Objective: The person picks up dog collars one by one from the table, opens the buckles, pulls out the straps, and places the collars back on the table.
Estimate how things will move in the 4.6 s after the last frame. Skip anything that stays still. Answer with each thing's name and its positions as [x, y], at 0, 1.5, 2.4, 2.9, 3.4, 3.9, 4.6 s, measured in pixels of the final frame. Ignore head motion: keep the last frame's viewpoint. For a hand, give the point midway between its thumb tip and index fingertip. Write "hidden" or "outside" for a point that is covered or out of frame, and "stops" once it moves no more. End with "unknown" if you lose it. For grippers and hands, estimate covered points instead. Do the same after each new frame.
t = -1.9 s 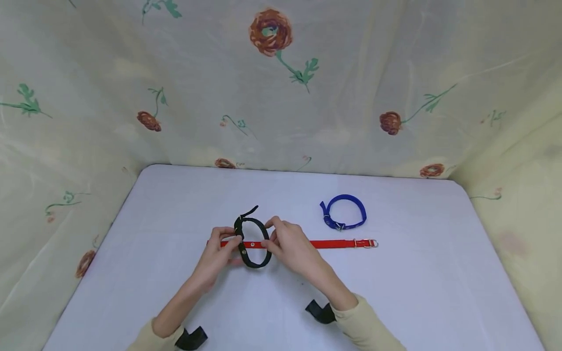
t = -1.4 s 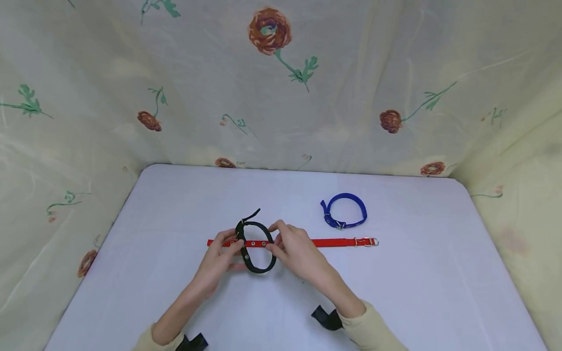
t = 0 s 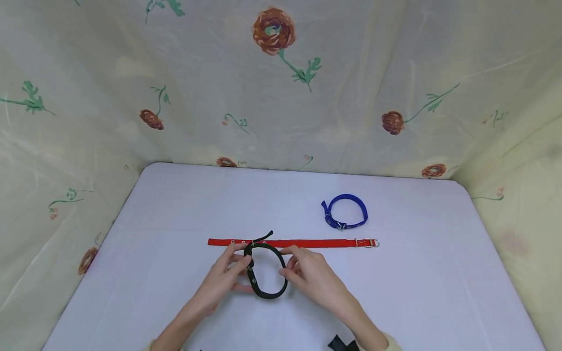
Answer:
black dog collar: [266, 269] [274, 290] [283, 297] stops
left hand: [265, 246] [276, 257] [289, 265] [287, 264] [282, 260] [287, 265] [281, 265]
right hand: [290, 256] [297, 268] [287, 264] [289, 264] [293, 262] [288, 266] [288, 267]

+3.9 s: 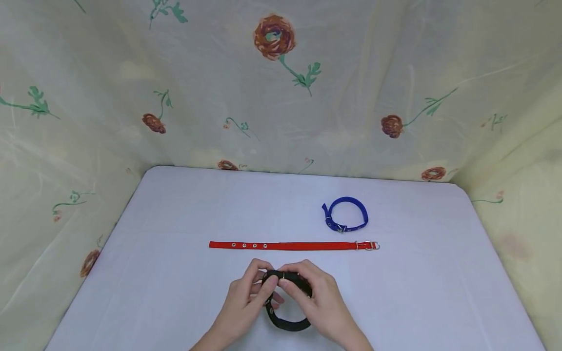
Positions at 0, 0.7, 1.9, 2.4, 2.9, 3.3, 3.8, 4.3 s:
left hand: [288, 268] [282, 267] [281, 267] [290, 270] [287, 270] [293, 277] [296, 284] [297, 286]
right hand: [288, 268] [289, 269] [288, 270] [300, 265] [301, 267] [297, 269] [293, 279] [296, 281]

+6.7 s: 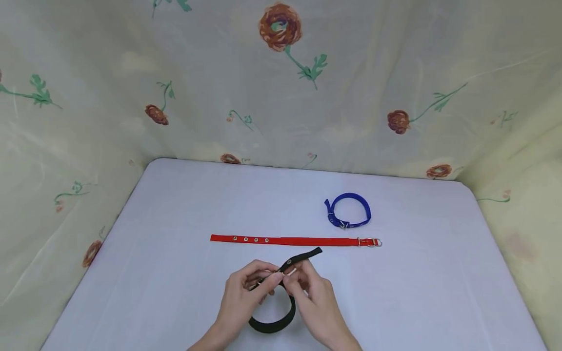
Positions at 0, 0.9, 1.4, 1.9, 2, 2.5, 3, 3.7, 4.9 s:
black dog collar: [272, 302] [274, 306] [275, 309] [275, 312] [276, 313] [277, 313] [276, 311] [278, 304] [282, 294]

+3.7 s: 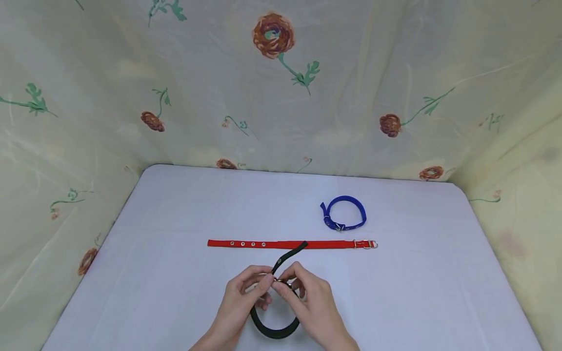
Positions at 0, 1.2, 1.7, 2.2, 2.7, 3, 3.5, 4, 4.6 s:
left hand: [285, 263] [285, 264] [287, 268] [288, 273] [282, 277] [287, 274] [286, 272] [283, 274] [288, 269]
right hand: [286, 273] [297, 264] stops

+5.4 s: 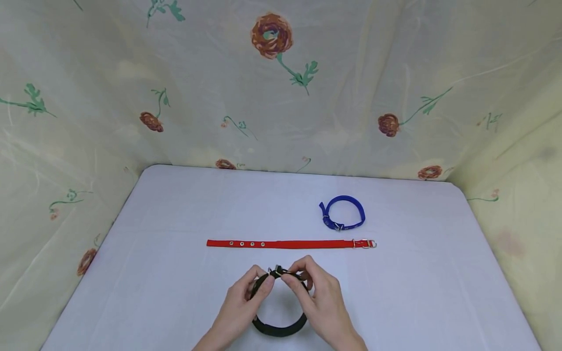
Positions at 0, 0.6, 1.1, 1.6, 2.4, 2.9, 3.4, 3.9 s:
black dog collar: [279, 302] [277, 303] [276, 306] [275, 311] [280, 279] [280, 254] [286, 260] [289, 255]
left hand: [284, 274] [287, 269] [275, 271] [246, 253] [211, 245] [215, 241] [224, 248] [230, 249]
right hand: [295, 267] [294, 267] [302, 261] [321, 256] [373, 229] [376, 235] [371, 243] [373, 246]

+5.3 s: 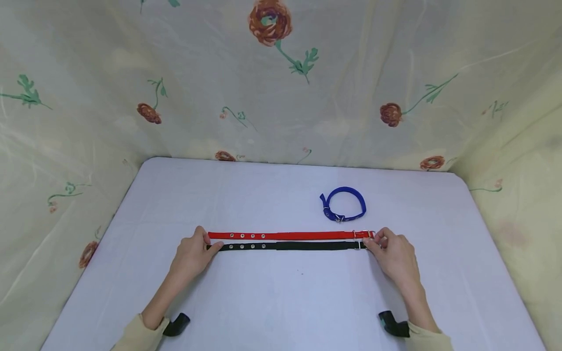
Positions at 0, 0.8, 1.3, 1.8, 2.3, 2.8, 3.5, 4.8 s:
blue dog collar: [344, 205] [344, 205] [344, 205] [344, 205] [345, 205] [344, 202] [337, 208] [317, 239]
left hand: [231, 240] [256, 228] [299, 208] [322, 198] [332, 196] [330, 195] [325, 205] [304, 232]
right hand: [375, 238] [378, 230] [378, 214] [371, 203] [368, 203] [367, 201] [359, 208] [332, 243]

